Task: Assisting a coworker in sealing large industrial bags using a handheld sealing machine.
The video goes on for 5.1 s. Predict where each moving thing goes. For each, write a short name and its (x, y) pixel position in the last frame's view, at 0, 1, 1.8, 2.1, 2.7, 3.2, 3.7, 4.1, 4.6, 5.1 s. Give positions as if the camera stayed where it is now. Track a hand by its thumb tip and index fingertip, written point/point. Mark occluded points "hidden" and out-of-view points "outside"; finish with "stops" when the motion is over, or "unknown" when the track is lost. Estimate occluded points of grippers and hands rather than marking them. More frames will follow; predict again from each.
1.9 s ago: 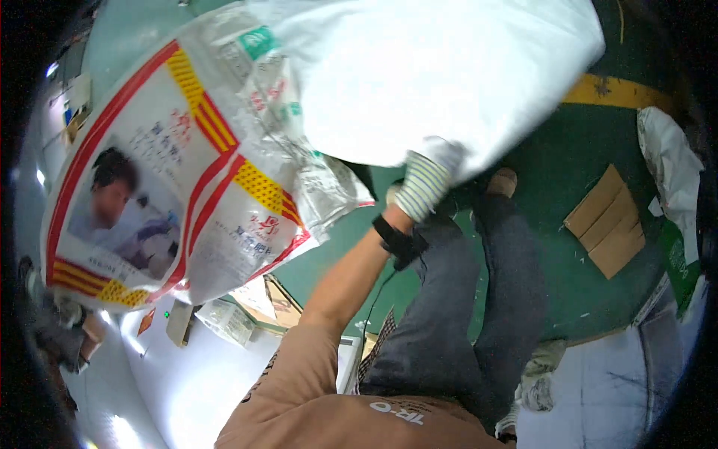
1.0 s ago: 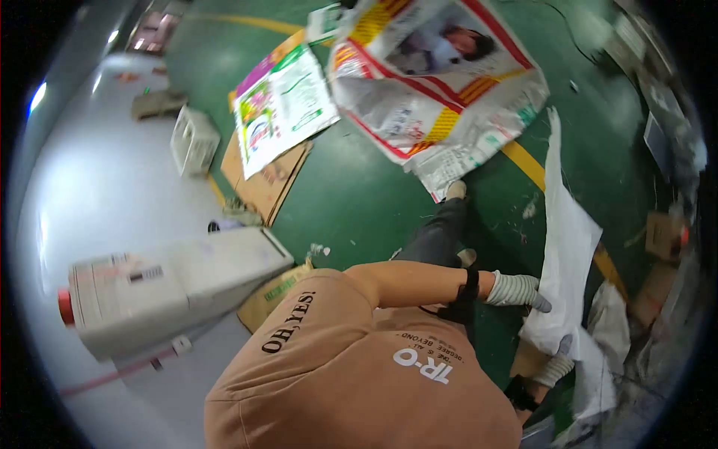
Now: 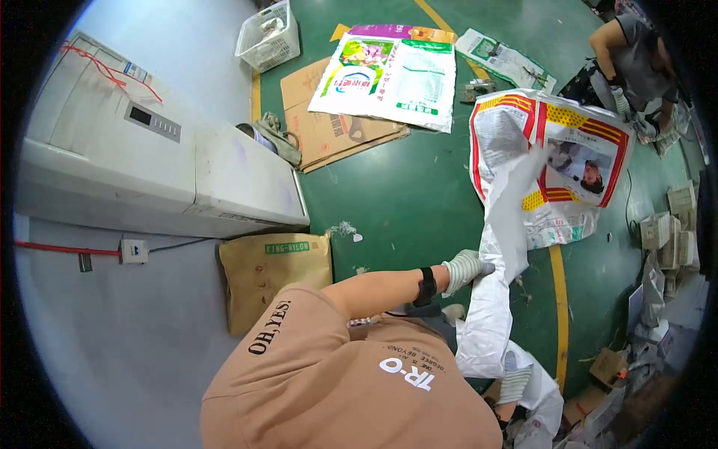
white woven sack with green lettering and red-black logo: (501, 247) (455, 284) (461, 262) (470, 266) (472, 272) (446, 282) (467, 292) (463, 294) (492, 323) (468, 251)
white woven sack with thin green stripe: hidden (476, 384) (487, 395) (488, 394) (468, 382) (519, 357) (525, 381) (560, 371) (554, 403) (535, 381)
left hand: (496, 266)/(491, 267) (463, 316)/(453, 320) (465, 310)/(450, 319) (474, 331)/(454, 337) (445, 334)/(443, 327) (420, 293)/(417, 296) (444, 295)/(442, 298) (448, 315)/(447, 313) (469, 276)/(468, 274) (468, 309)/(470, 305)
right hand: (523, 345)/(515, 343) (507, 392)/(496, 389) (458, 376)/(461, 370) (458, 374)/(461, 367) (487, 379)/(479, 380) outside/(507, 444) outside outside (556, 447)/outside (563, 414)/(567, 402)

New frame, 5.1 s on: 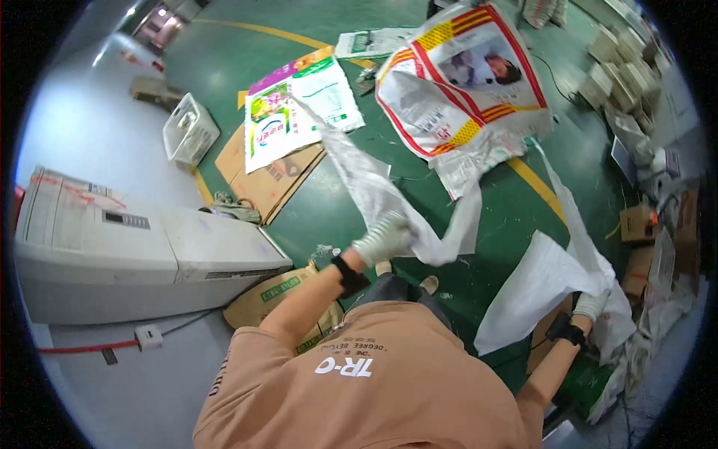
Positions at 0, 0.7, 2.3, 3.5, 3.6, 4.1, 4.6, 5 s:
white woven sack with green lettering and red-black logo: (376, 191) (381, 185) (436, 151) (424, 117) (423, 129) (421, 137) (393, 108) (364, 95)
white woven sack with thin green stripe: (555, 275) (460, 172) (415, 128) hidden hidden (391, 134) (365, 114) (355, 119)
left hand: (410, 237)/(411, 234) (431, 265)/(435, 263) (296, 143)/(298, 148) (260, 115)/(262, 121) (262, 110)/(264, 116) (287, 65)/(288, 69) (308, 53)/(307, 57) (326, 66)/(324, 71)
right hand: (608, 286)/(603, 273) (441, 225)/(449, 219) (441, 153)/(445, 160) (419, 147)/(425, 150) (420, 156)/(427, 159) (388, 168)/(395, 173) (368, 112)/(374, 117) (364, 86)/(367, 91)

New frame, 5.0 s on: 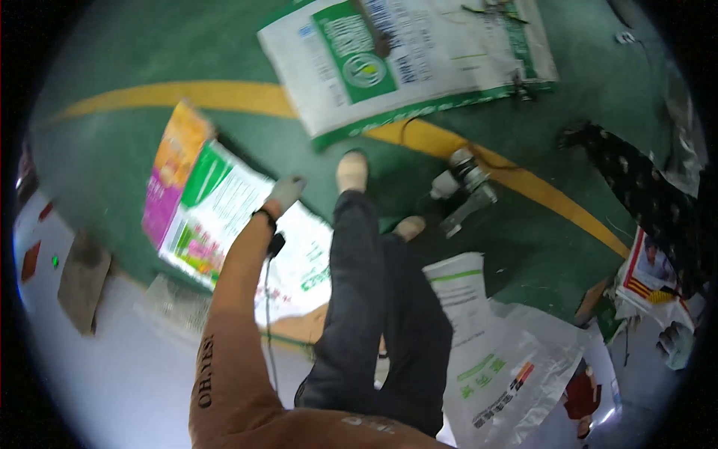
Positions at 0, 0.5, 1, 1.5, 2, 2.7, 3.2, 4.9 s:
white woven sack with green lettering and red-black logo: (510, 376) (476, 368) (446, 367) (437, 379) (452, 370) (468, 316) (475, 335) (523, 345)
white woven sack with thin green stripe: (458, 294) (448, 273) (434, 289) (432, 302) (441, 298) (453, 268) (466, 277) (577, 330)
green and white fertilizer sack: (409, 56) (427, 50) (496, 31) (579, 17) (601, 20) outside (592, 23) (558, 319)
left hand: (304, 181)/(304, 182) (325, 129)/(322, 134) (365, 58)/(362, 63) outside unknown
right hand: (515, 386)/(518, 385) (492, 407)/(494, 408) outside outside (446, 445)/(441, 443) (442, 388)/(440, 387) (455, 398)/(451, 398) (546, 431)/(536, 428)

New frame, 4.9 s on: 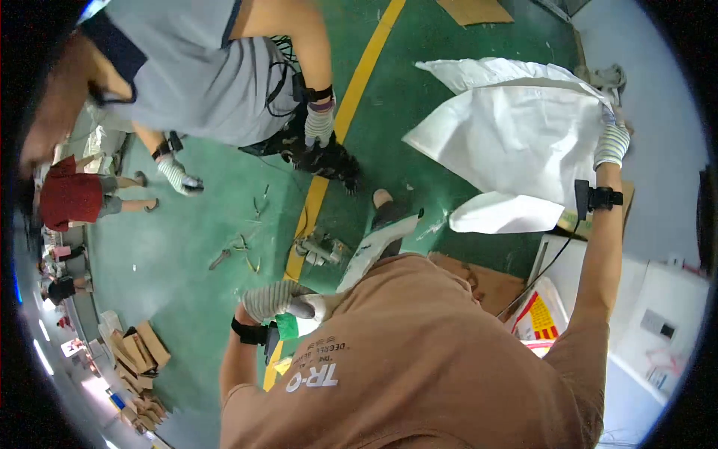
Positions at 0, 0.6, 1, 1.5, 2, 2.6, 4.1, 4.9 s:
white woven sack with green lettering and red-black logo: (516, 140) (449, 137) (335, 170) (280, 262) stops
white woven sack with thin green stripe: (494, 76) (441, 159) (400, 219) (398, 222) (274, 319) stops
green and white fertilizer sack: (365, 260) (357, 347) (375, 413) (367, 415) (322, 448) outside (345, 441) (322, 404)
left hand: (314, 312)/(314, 303) (355, 404)/(355, 391) outside outside outside outside outside/(303, 441) (393, 404)/(335, 405)
right hand: (609, 107)/(609, 116) (464, 6)/(458, 1) (336, 68)/(369, 58) (286, 236)/(245, 249) (312, 437)/(290, 444) outside (422, 430)/(413, 427) (347, 423)/(331, 401)

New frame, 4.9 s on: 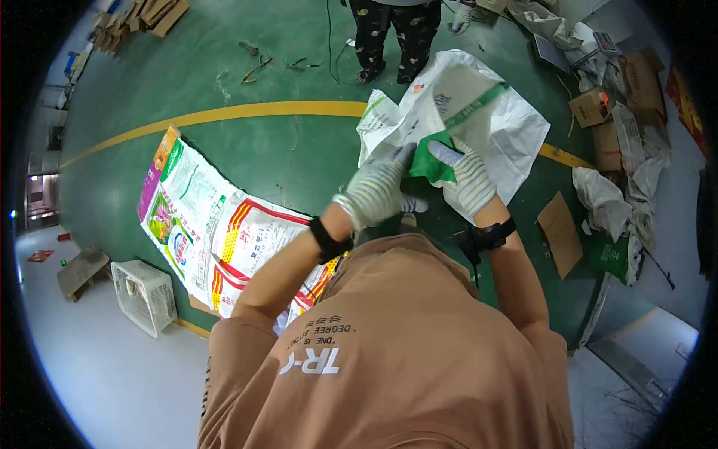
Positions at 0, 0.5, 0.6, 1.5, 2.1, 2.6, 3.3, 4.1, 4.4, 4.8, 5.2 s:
green and white fertilizer sack: (454, 129) (452, 155) (450, 150) (409, 136) (426, 79) (424, 70) (396, 85) (451, 38) (454, 42) (447, 53) (455, 41)
left hand: (420, 198)/(413, 147) (397, 171)/(394, 155) (391, 166)/(389, 155) (362, 153)/(357, 142) (371, 81)/(369, 79) (376, 82)/(370, 82) (364, 75)/(356, 57) (410, 56)/(408, 45) (399, 46)/(398, 40) (381, 31)/(377, 27) (394, 28)/(394, 24)
right hand: (436, 147)/(431, 140) (431, 160)/(434, 154) (440, 147)/(431, 142) (397, 131)/(385, 129) (413, 61)/(410, 59) (417, 29)/(416, 20) (386, 66)/(387, 50) (421, 85)/(408, 72) (421, 65)/(413, 73) (431, 105)/(428, 108) (398, 64)/(401, 70)

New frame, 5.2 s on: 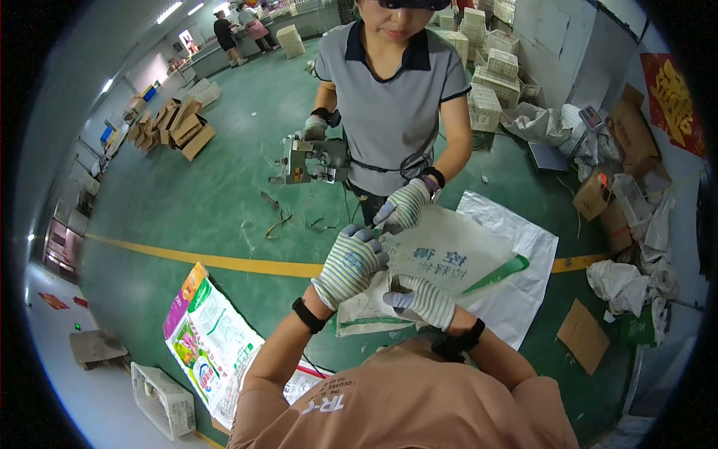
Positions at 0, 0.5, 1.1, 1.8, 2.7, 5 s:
green and white fertilizer sack: (435, 264) (439, 265) (434, 283) (441, 248) (423, 248) (415, 249)
left hand: (381, 266)/(381, 262) (384, 285)/(390, 267) (403, 258)/(403, 256) (403, 272)/(398, 267) (394, 240)/(394, 233) (421, 274)/(418, 266)
right hand: (388, 298)/(393, 293) (403, 298)/(398, 295) (416, 288)/(415, 271) (427, 309)/(432, 302) (407, 252)/(405, 238) (423, 260)/(430, 255)

